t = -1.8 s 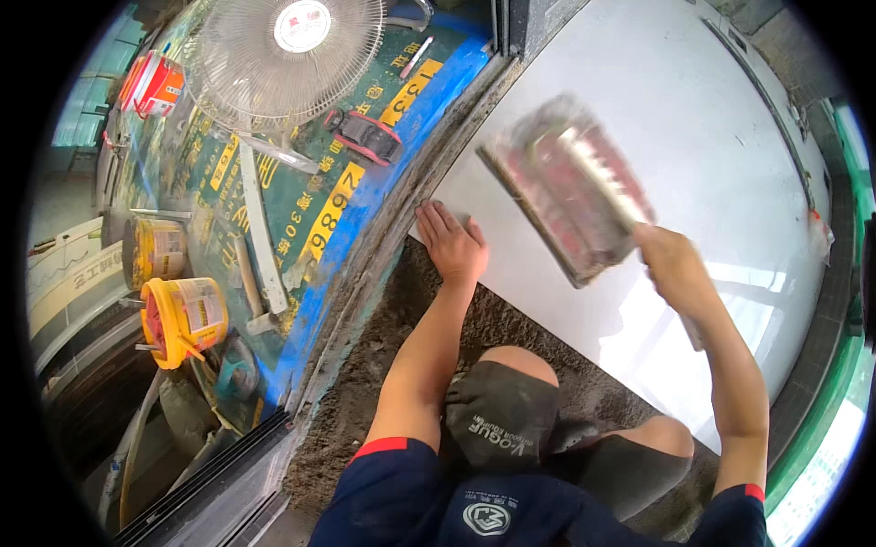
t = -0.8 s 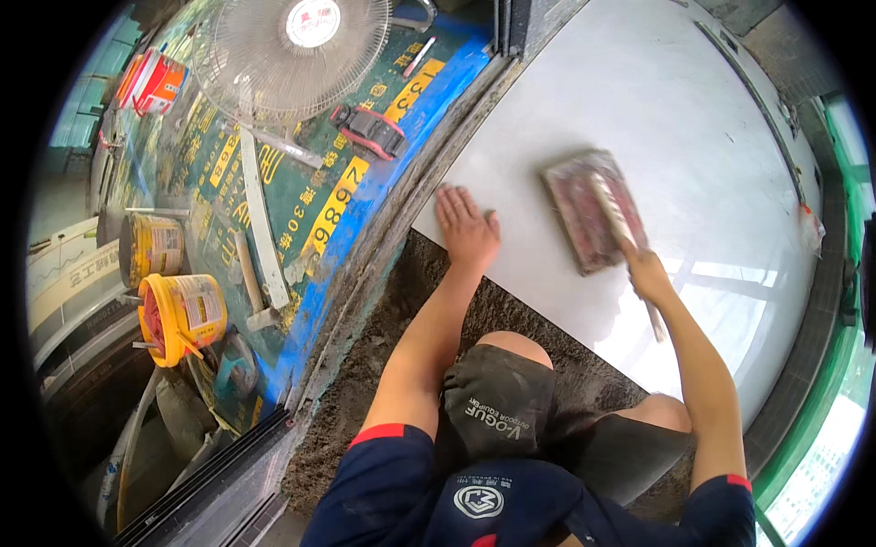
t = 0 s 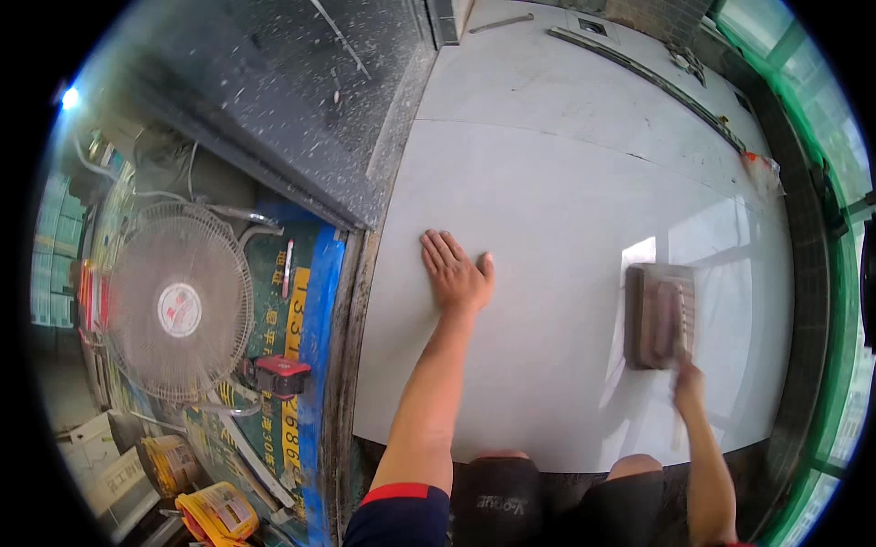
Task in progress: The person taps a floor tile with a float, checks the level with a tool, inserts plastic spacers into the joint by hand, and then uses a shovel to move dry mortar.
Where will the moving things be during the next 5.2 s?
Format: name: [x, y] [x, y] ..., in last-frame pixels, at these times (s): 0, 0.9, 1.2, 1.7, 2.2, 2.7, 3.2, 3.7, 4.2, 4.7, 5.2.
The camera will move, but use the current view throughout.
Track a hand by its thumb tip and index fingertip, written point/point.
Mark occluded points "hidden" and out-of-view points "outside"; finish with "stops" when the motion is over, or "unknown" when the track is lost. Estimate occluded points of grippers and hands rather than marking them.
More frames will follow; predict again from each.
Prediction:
rubber tile float with white handle: [661, 316] [606, 182] [572, 214] [544, 190] [505, 167] [646, 272] [707, 254] [699, 232] [749, 250] [778, 262] [762, 294]
left hand: [484, 253]/[440, 231] [490, 172]/[476, 140] [491, 167]/[480, 136] [427, 232]/[386, 235] [426, 243]/[388, 244] [511, 215]/[490, 185] [600, 187]/[587, 154] [593, 181]/[581, 151] [662, 213]/[665, 184] stops
right hand: [701, 362]/[695, 375] [668, 234]/[673, 265] [613, 253]/[632, 265] [619, 218]/[634, 227] [572, 197]/[589, 203] [671, 310]/[675, 330] [720, 300]/[711, 327] [704, 267]/[697, 298] [757, 299]/[743, 325] [780, 305]/[766, 321] [754, 324]/[737, 340]

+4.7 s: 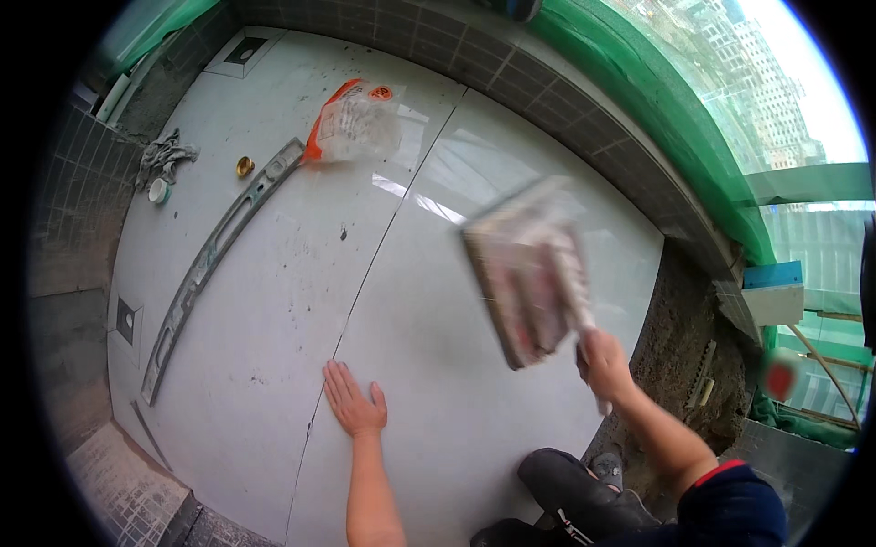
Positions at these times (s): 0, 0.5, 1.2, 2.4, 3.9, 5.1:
rubber tile float with white handle: [528, 276] [541, 279] [504, 320] stops
long metal spirit level: [208, 253] [208, 253] [208, 268] [521, 416] [515, 441] [498, 474]
left hand: [373, 384]/[340, 362] [374, 379]/[339, 360] [383, 376]/[343, 362] [453, 518]/[427, 519] [452, 539]/outside [445, 529]/outside
right hand: [579, 329]/[575, 363] [564, 325]/[561, 347] [256, 216]/[241, 188] [572, 422]/[578, 413] [568, 506]/[564, 496] [575, 470]/[586, 457]

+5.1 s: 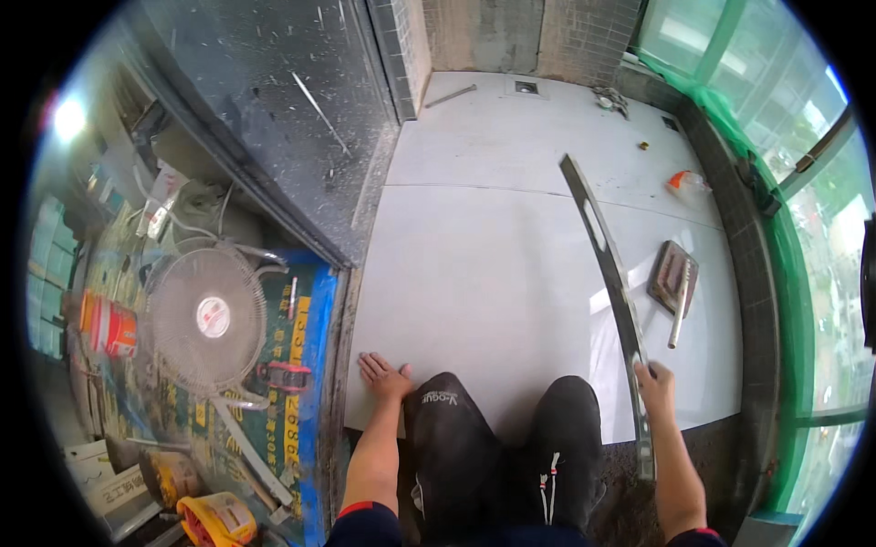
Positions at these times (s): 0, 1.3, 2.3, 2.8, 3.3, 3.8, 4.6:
rubber tile float with white handle: [673, 279] [673, 279] [591, 257] [570, 287] [608, 314] [643, 339] [637, 347]
long metal spirit level: [619, 294] [515, 140] stops
left hand: [411, 364]/[375, 351] [471, 214]/[456, 190] [406, 370]/[370, 364] [399, 377]/[387, 367] [203, 523]/[188, 520] [208, 517]/[191, 503] [180, 534]/[173, 535]
right hand: [640, 366]/[646, 378] [629, 204]/[640, 192] [625, 316]/[623, 336] [592, 310]/[607, 326] [630, 335]/[641, 325] [681, 381]/[685, 362] [670, 370]/[666, 358]

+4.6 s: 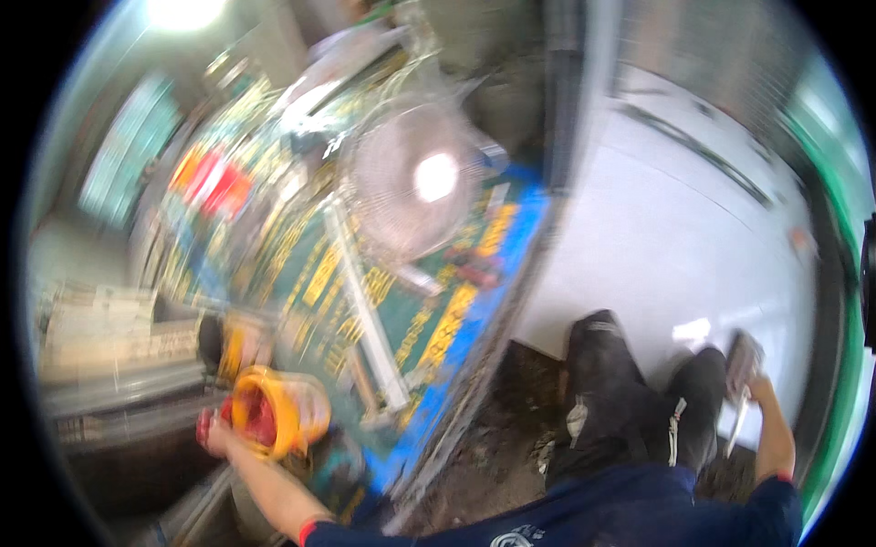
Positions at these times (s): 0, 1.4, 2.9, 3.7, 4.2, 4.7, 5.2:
red plastic wedge spacer: hidden [699, 204] [693, 179] stops
red plastic wedge spacer: hidden hidden [685, 238] [651, 173] [633, 155] [636, 145] [631, 146]
red plastic wedge spacer: [208, 427] [677, 255] [668, 244] stops
red plastic wedge spacer: hidden [674, 267] [689, 297] stops
left hand: [224, 398]/[213, 396] [668, 263]/[672, 243] [688, 195]/[691, 179] [644, 171]/[638, 167] [634, 154]/[632, 155] [631, 155]/[630, 151] [622, 158]/[628, 150]
right hand: [759, 396]/[760, 384] [702, 216]/[702, 210] [687, 194]/[694, 189] [659, 182]/[653, 186] [631, 168]/[633, 165] [629, 160]/[633, 153] [625, 165]/[630, 152]

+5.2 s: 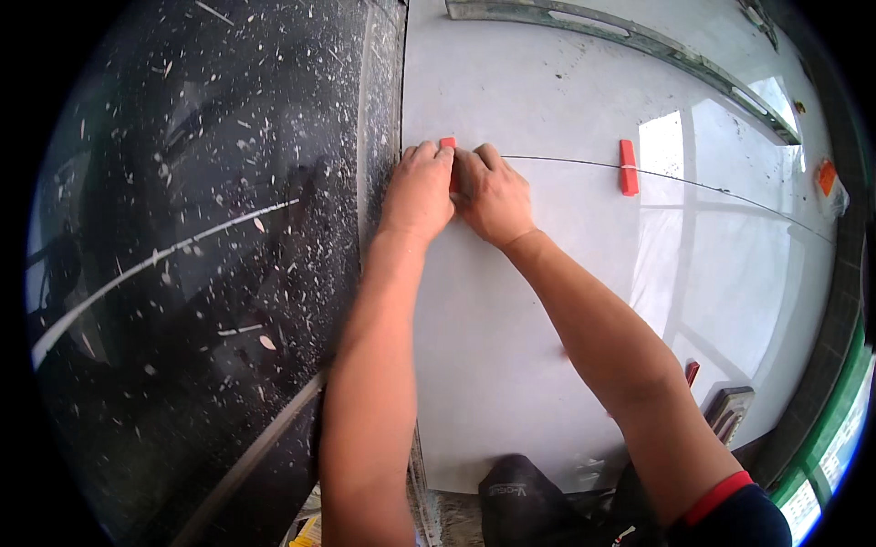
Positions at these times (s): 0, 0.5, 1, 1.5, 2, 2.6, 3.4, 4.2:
red plastic wedge spacer: [691, 372] [691, 372] [696, 368] [735, 210] [734, 200] [729, 192] [726, 185] [726, 185]
red plastic wedge spacer: [653, 348] [653, 348] [653, 348] [653, 348] [653, 348] [653, 348] [730, 300] [791, 223]
left hand: [440, 184]/[448, 154] [437, 166]/[446, 153] [615, 284]/[627, 241] [695, 234]/[698, 191] [703, 243]/[717, 189] [712, 215]/[728, 194] [655, 271]/[674, 233] [763, 238]/[785, 203]
right hand: [455, 191]/[455, 155] [450, 174]/[455, 160] [686, 368]/[697, 356] [725, 221]/[730, 223] [713, 221]/[724, 215] [721, 215]/[727, 202] [708, 313]/[710, 305] [773, 229]/[776, 235]

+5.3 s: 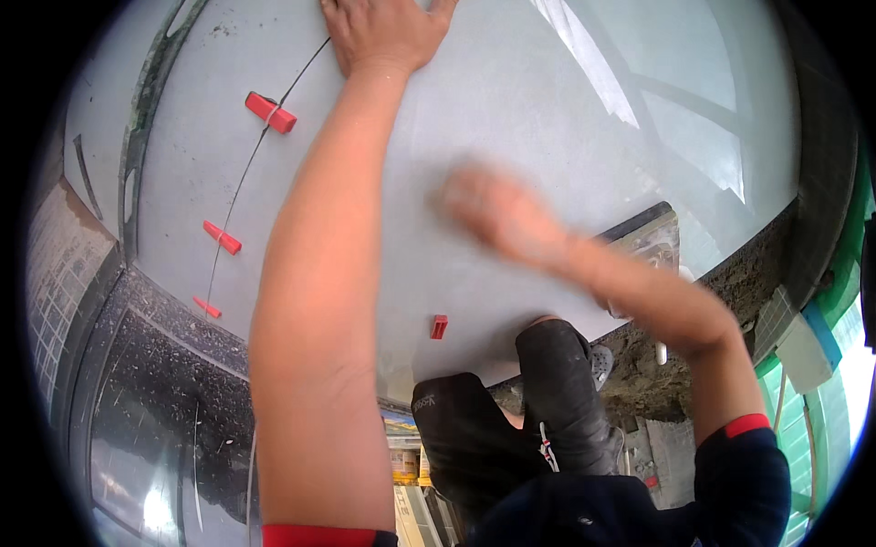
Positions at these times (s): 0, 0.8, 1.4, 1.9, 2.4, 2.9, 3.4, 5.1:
right hand: [456, 222]/[436, 198] outside outside unknown

